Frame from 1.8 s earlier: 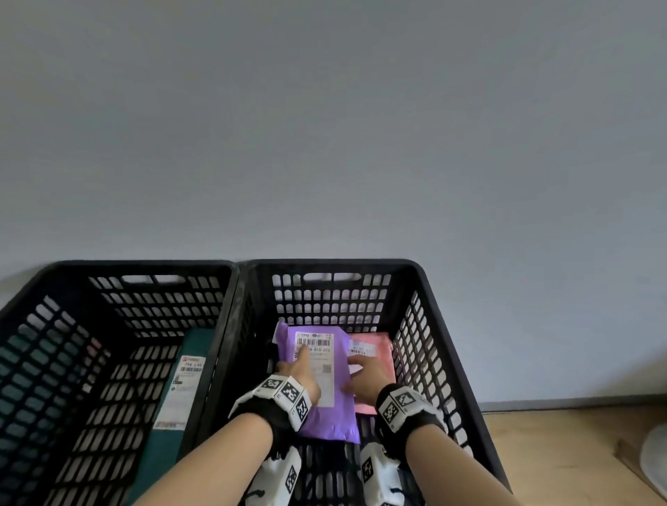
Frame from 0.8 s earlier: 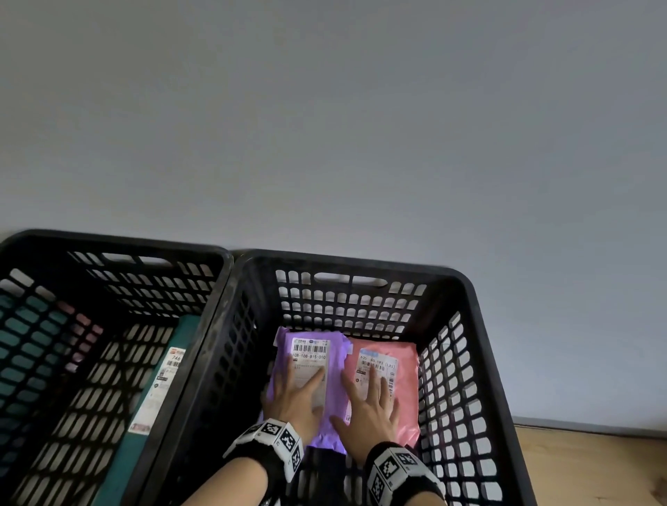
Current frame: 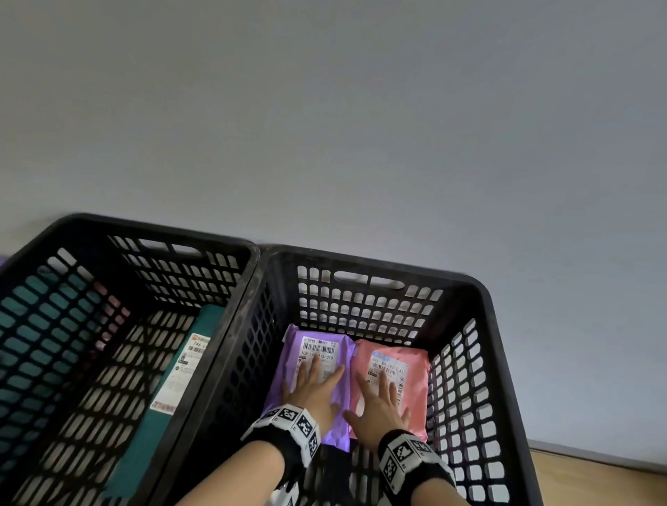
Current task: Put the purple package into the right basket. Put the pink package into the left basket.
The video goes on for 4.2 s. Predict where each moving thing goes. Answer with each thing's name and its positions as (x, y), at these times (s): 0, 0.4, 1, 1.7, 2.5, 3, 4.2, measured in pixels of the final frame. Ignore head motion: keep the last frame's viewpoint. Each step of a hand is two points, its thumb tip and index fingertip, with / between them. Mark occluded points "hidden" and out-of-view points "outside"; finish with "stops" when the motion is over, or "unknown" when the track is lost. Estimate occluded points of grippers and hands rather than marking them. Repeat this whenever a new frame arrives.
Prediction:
left hand: (338, 400)/(343, 361) (344, 345)/(338, 307) (163, 273)/(158, 208) unknown
right hand: (344, 410)/(355, 365) (338, 364)/(353, 327) (244, 293)/(270, 256) unknown

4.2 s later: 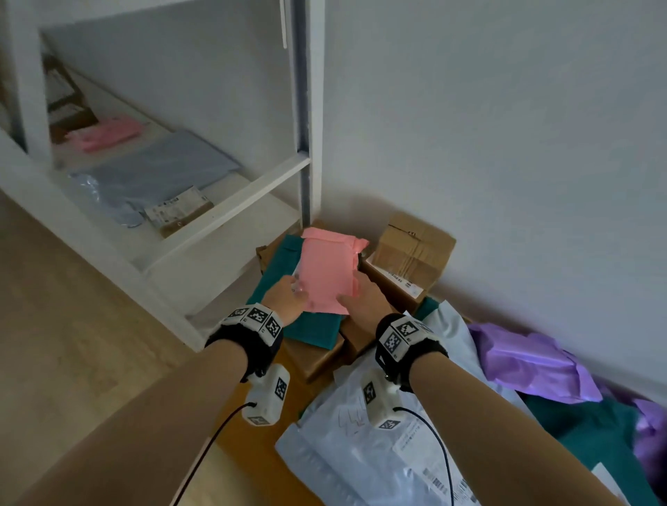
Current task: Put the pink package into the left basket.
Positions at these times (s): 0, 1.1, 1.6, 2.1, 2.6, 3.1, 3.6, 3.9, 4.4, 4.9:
pink package with white label: (329, 270) (329, 260) (385, 249) (411, 270) (422, 290) (423, 246) (453, 240) (460, 225) (464, 191) (467, 192)
left hand: (305, 292)/(298, 291) (318, 280)/(315, 264) (353, 278)/(388, 252) (387, 249)/(426, 186) (413, 273)/(434, 266) (403, 227)/(408, 220) (417, 214)/(432, 203) (427, 189)/(433, 166) (419, 195)/(434, 123) (421, 193)/(438, 122)
right hand: (338, 296)/(348, 275) (328, 269)/(330, 267) (373, 256)/(376, 262) (440, 291)/(435, 284) (452, 289)/(439, 271) (448, 253)/(599, 198) (469, 258)/(519, 220) (476, 247)/(538, 200) (490, 207)/(574, 156) (491, 210)/(570, 171)

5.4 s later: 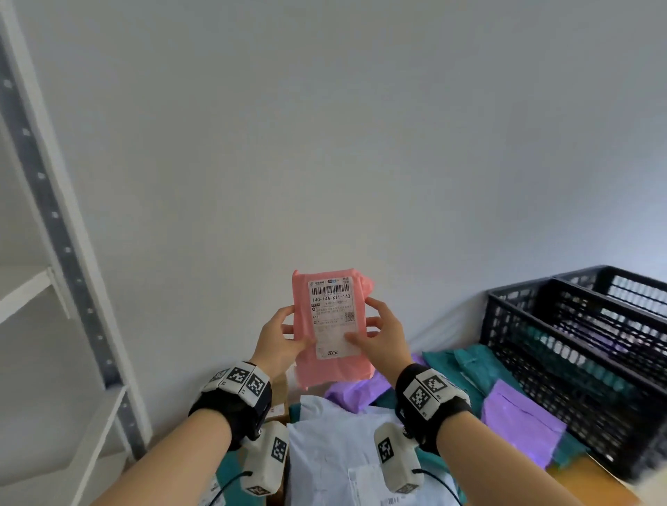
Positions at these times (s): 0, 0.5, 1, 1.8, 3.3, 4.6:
pink package with white label: (331, 328) (460, 365) (655, 421) outside (577, 311) (514, 363)
left hand: (316, 339)/(302, 306) (439, 374)/(426, 341) (611, 426)/(578, 384) outside (584, 309)/(556, 295) (532, 363)/(507, 348)
right hand: (349, 334)/(361, 300) (474, 378)/(487, 345) (664, 436)/outside outside (586, 313)/(571, 305) (535, 355)/(520, 341)

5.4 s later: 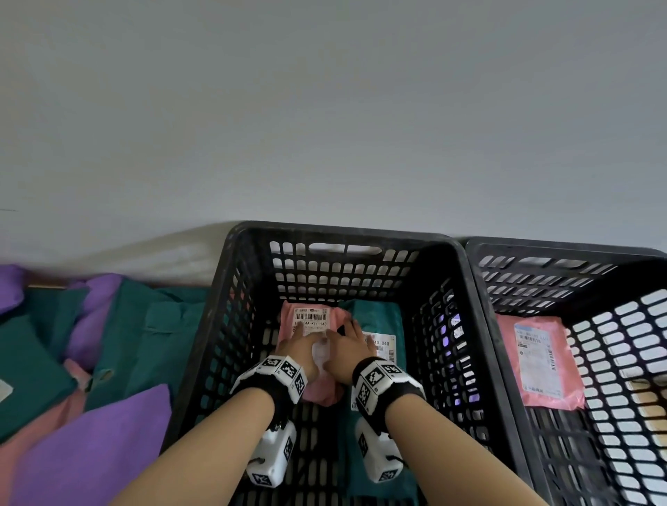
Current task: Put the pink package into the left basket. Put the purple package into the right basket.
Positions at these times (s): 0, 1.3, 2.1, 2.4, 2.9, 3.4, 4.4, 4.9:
pink package with white label: (312, 349) (291, 367) stops
purple package with white label: (8, 288) (8, 288) (8, 288) (8, 288) (8, 288) (8, 288) outside outside
left hand: (318, 370)/(325, 329) (52, 436)/(75, 355) outside outside outside outside outside outside
right hand: (329, 362)/(326, 328) (89, 448)/(120, 357) outside outside outside outside outside outside

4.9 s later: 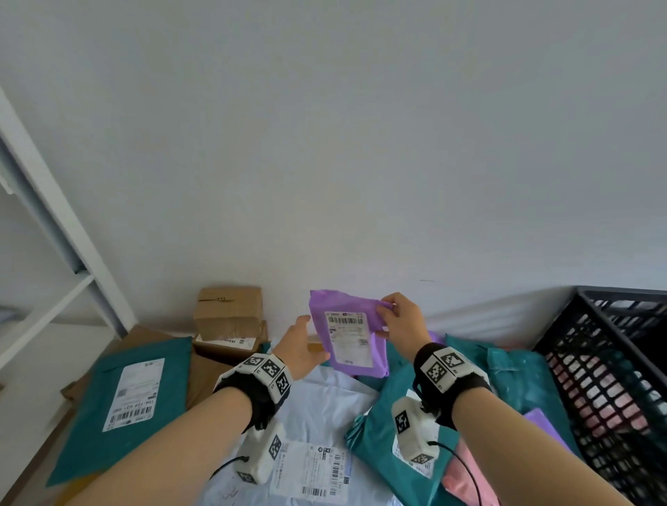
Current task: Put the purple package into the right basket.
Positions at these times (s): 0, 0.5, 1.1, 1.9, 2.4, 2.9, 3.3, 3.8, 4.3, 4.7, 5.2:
purple package with white label: (350, 333) (365, 321) (366, 329) (321, 314) (282, 302) (317, 338) (463, 455) outside outside outside outside
left hand: (328, 351)/(312, 317) (345, 342)/(331, 326) (354, 352)/(343, 331) (299, 331)/(294, 307) (239, 321)/(234, 286) (277, 365)/(277, 324) (429, 484)/(434, 443) outside outside outside outside
right hand: (379, 309)/(376, 311) (410, 291)/(406, 293) (417, 286)/(413, 287) (350, 342)/(363, 299) (311, 334)/(329, 286) (346, 378)/(367, 326) outside/(539, 479) outside outside outside outside

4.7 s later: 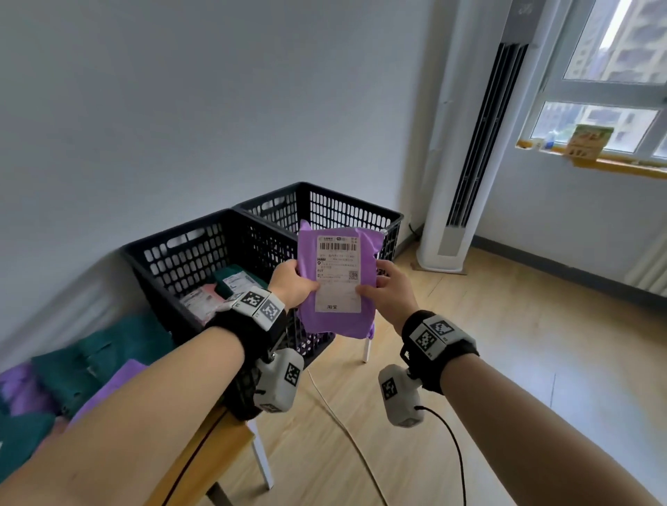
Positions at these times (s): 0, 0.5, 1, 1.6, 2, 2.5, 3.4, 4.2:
purple package with white label: (338, 281) (355, 205) (349, 175) (341, 184) (332, 209) (332, 248) (341, 265) (342, 272)
left hand: (320, 283)/(313, 270) (342, 212)/(337, 206) (332, 187)/(329, 183) (322, 201)/(313, 200) (320, 223)/(310, 223) (321, 253)/(315, 258) (328, 263)/(314, 264) (354, 273)/(327, 261)
right hand: (358, 289)/(366, 264) (373, 206)/(379, 188) (353, 181)/(353, 165) (334, 197)/(329, 187) (333, 219)/(329, 212) (337, 250)/(332, 247) (346, 256)/(344, 248) (349, 267)/(328, 255)

